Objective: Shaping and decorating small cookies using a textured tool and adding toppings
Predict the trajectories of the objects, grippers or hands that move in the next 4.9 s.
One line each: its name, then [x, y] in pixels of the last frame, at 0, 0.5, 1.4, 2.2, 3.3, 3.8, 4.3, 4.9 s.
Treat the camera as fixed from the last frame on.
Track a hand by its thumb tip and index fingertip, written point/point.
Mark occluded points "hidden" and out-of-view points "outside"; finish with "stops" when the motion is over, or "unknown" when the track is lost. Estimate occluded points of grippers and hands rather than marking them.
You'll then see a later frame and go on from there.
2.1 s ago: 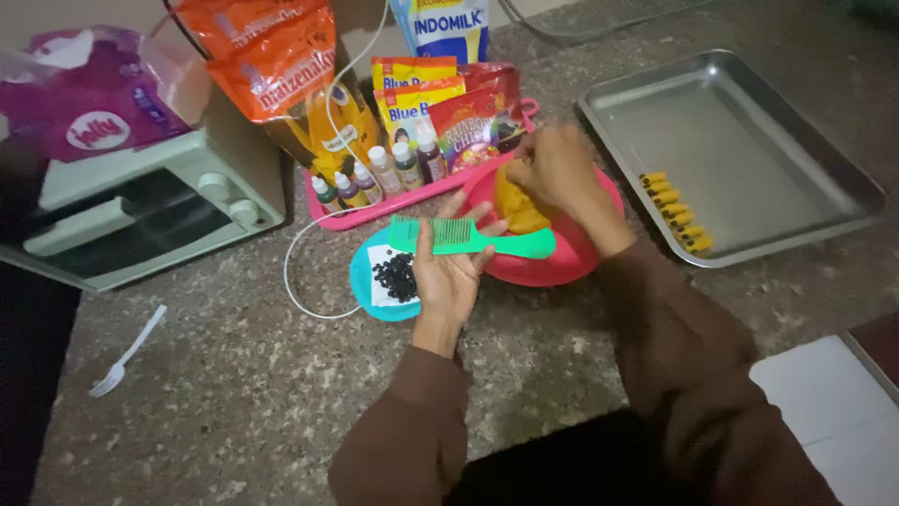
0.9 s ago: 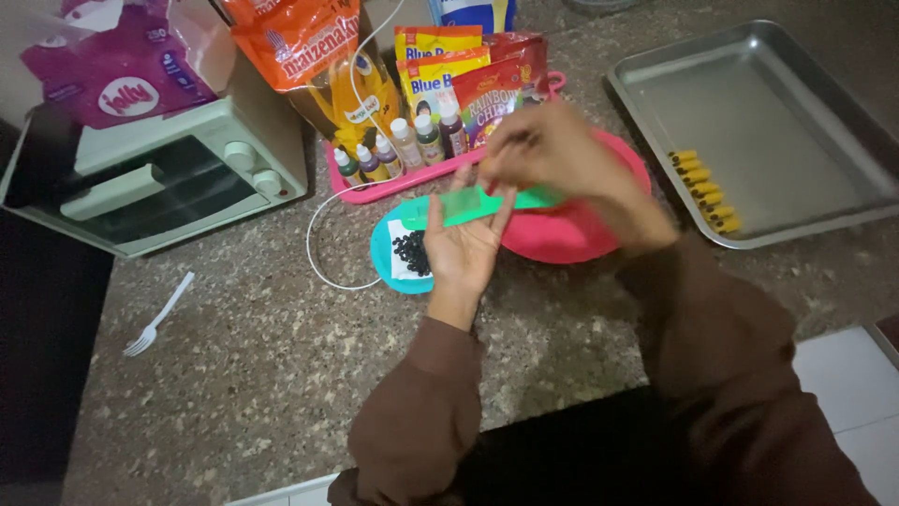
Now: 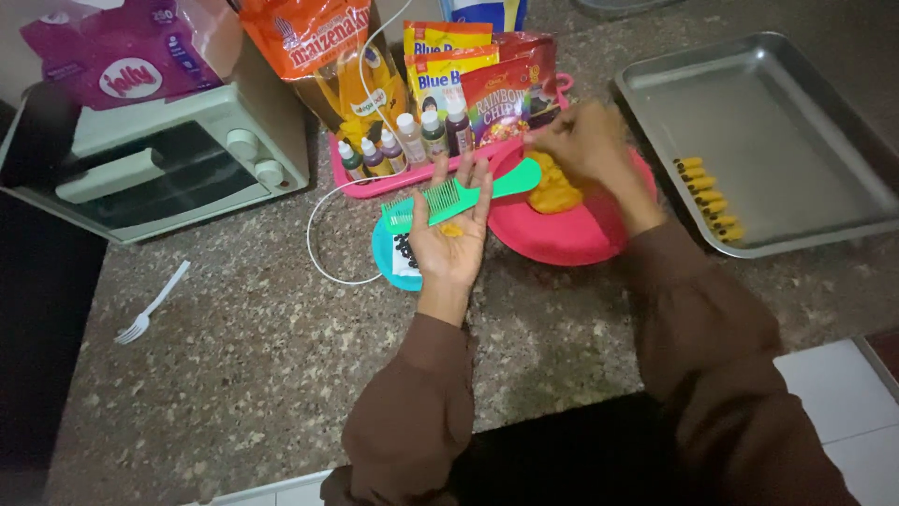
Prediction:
green plastic comb: [461, 197] [460, 196] [460, 195] [458, 195] [438, 190] [492, 188] [495, 195] [455, 192]
left hand: [416, 188]/[444, 158] [414, 189]/[443, 159] [413, 190]/[442, 158] [411, 189]/[441, 158] [413, 180]/[443, 146] [430, 190]/[452, 157] [410, 239]/[370, 183] [392, 188]/[433, 143]
right hand: [518, 137]/[545, 148] [557, 132]/[558, 143] [553, 140]/[544, 134] [564, 144]/[555, 130] [451, 231]/[443, 234] [523, 197]/[497, 143] [502, 186]/[471, 130] [553, 129]/[552, 134]

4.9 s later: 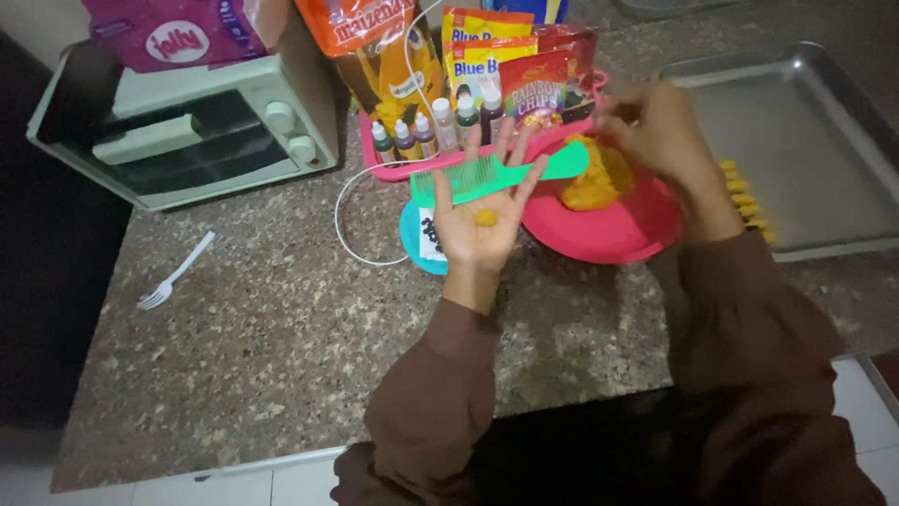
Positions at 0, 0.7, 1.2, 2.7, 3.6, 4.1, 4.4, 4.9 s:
green plastic comb: [494, 173] [487, 174] [487, 174] [551, 186] [489, 219] [511, 231] [456, 227] [502, 226]
small yellow dough piece: [485, 218] [479, 216] [479, 214] hidden hidden [438, 273] hidden hidden
left hand: [432, 165]/[476, 123] [427, 167]/[466, 127] [428, 168]/[469, 126] [467, 152]/[518, 119] [379, 207]/[430, 169] [374, 214]/[437, 179] [360, 274]/[349, 206] [374, 216]/[426, 171]
right hand: [596, 117]/[594, 122] [607, 123]/[613, 132] [601, 135]/[595, 138] [448, 225]/[416, 173] [514, 211]/[490, 163] [392, 202]/[373, 150] [442, 223]/[402, 164] [380, 195]/[375, 145]

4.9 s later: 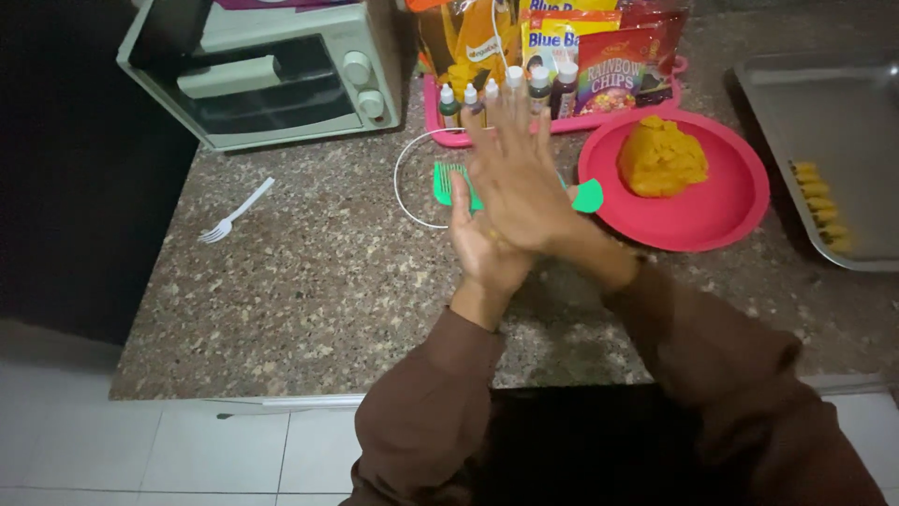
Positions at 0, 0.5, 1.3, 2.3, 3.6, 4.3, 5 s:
green plastic comb: [579, 197] [579, 195] [533, 209] [494, 198] [507, 198] [498, 194] [480, 180]
small yellow dough piece: hidden hidden hidden [489, 181] [503, 182] [485, 182] [453, 176]
left hand: [452, 171]/[508, 133] [449, 178]/[496, 141] [514, 185]/[590, 169] [455, 170]/[500, 154] [477, 167]/[522, 142] [456, 167]/[503, 136] [421, 170]/[466, 129]
right hand: [469, 148]/[466, 99] [485, 178]/[461, 131] [527, 128]/[518, 79] [488, 192]/[486, 177] [522, 198]/[521, 179] [524, 184]/[525, 173] [548, 156]/[538, 149]

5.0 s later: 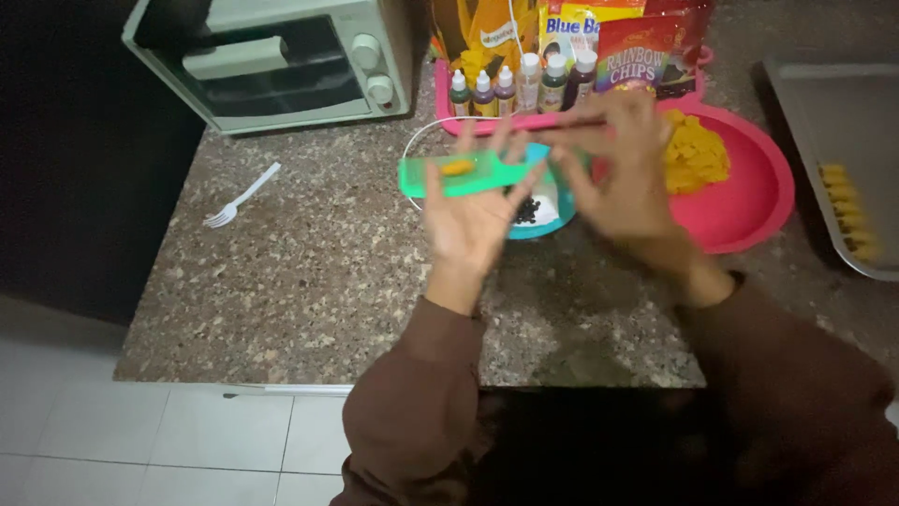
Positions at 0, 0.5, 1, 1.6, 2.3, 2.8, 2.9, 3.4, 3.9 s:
green plastic comb: [485, 171] [436, 172] [456, 170] [514, 196] [519, 198] [442, 167] [443, 169] [445, 170] [468, 174]
small yellow dough piece: [457, 167] [402, 171] [422, 170] [510, 181] [514, 183] [408, 161] [408, 163] [411, 165] [435, 167]
dark chocolate chip: hidden hidden hidden hidden [528, 184] [419, 159] [419, 162] [422, 165] [446, 167]
left hand: [422, 160]/[470, 117] [370, 171]/[412, 131] [389, 166]/[436, 128] [485, 166]/[535, 142] [486, 163]/[539, 147] [376, 154]/[424, 120] [376, 155]/[422, 120] [379, 156]/[426, 122] [404, 156]/[458, 123]
right hand: [556, 149]/[545, 142] [550, 206]/[545, 207] [568, 182]/[570, 183] [528, 194]/[530, 188] [538, 190]/[534, 178] [543, 183]/[534, 183] [539, 182]/[532, 182] [542, 188]/[543, 194] [556, 142]/[560, 143]

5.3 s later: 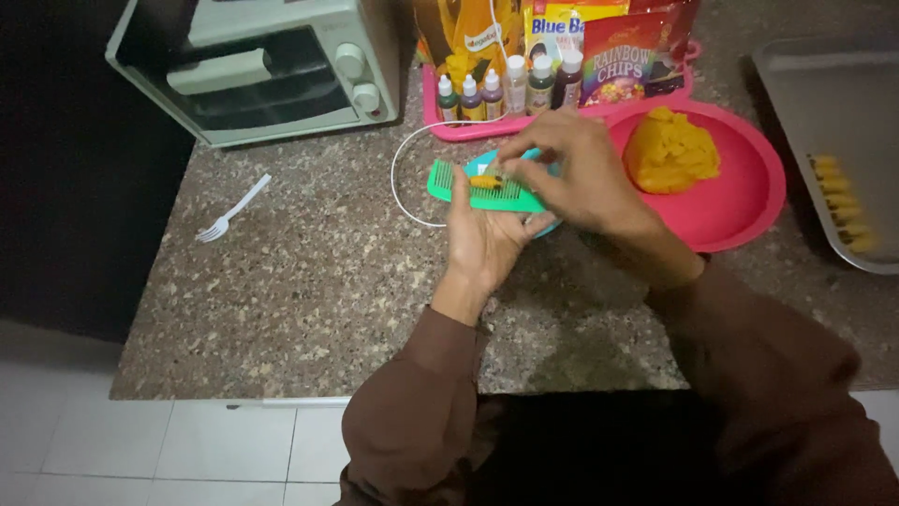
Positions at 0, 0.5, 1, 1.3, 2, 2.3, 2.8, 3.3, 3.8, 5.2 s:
green plastic comb: [499, 195] [535, 227] [575, 227] [633, 224] [645, 211] [636, 212] [624, 207] [613, 210] stops
small yellow dough piece: [486, 181] [520, 193] [607, 145] [853, 94] [819, 136] [815, 144] stops
left hand: [451, 164]/[506, 154] [463, 162]/[555, 179] [514, 166]/[585, 161] [592, 167]/[654, 161] [604, 163]/[661, 154] [595, 165]/[650, 152] [583, 164]/[634, 151] [571, 167]/[624, 155] stops
right hand: [504, 173]/[500, 165] [520, 188]/[505, 183] [623, 133]/[615, 115] [870, 86]/[866, 81] [842, 127]/[850, 129] [845, 146]/[835, 141] [837, 67]/[838, 81] [663, 89]/[663, 90] [673, 101]/[665, 98] [680, 107]/[687, 121]

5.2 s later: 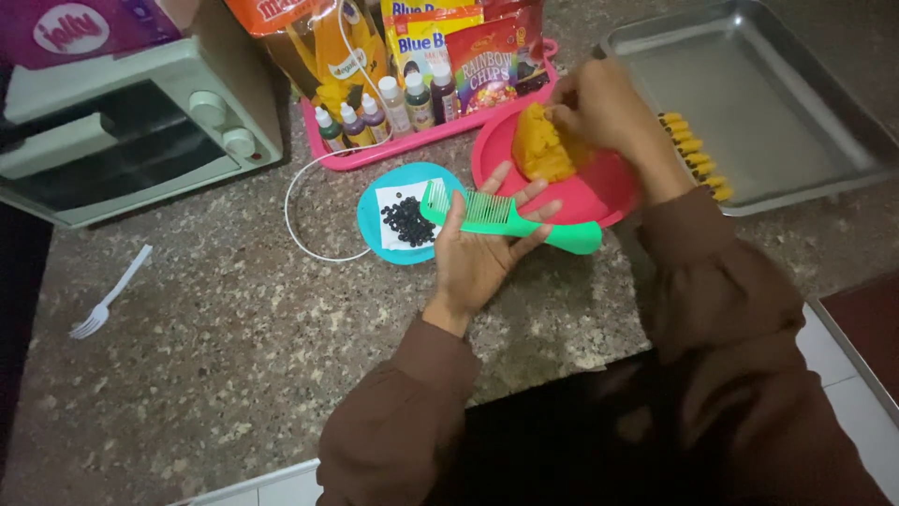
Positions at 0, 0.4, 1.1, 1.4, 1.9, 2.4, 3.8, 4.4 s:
green plastic comb: [510, 219] [510, 219] [511, 220] [510, 222] [466, 209] [393, 202] [471, 210] [447, 216]
left hand: [458, 187]/[509, 165] [457, 187]/[509, 165] [457, 187]/[509, 165] [458, 188]/[510, 165] [408, 190]/[456, 160] [353, 192]/[394, 150] [361, 200]/[430, 148] [366, 192]/[426, 154]
right hand: [553, 107]/[562, 119] [558, 86]/[559, 91] [547, 99]/[555, 110] [535, 107]/[554, 110] [479, 154]/[473, 141] [398, 250]/[388, 239] [353, 190]/[319, 129] [305, 309]/[266, 219]

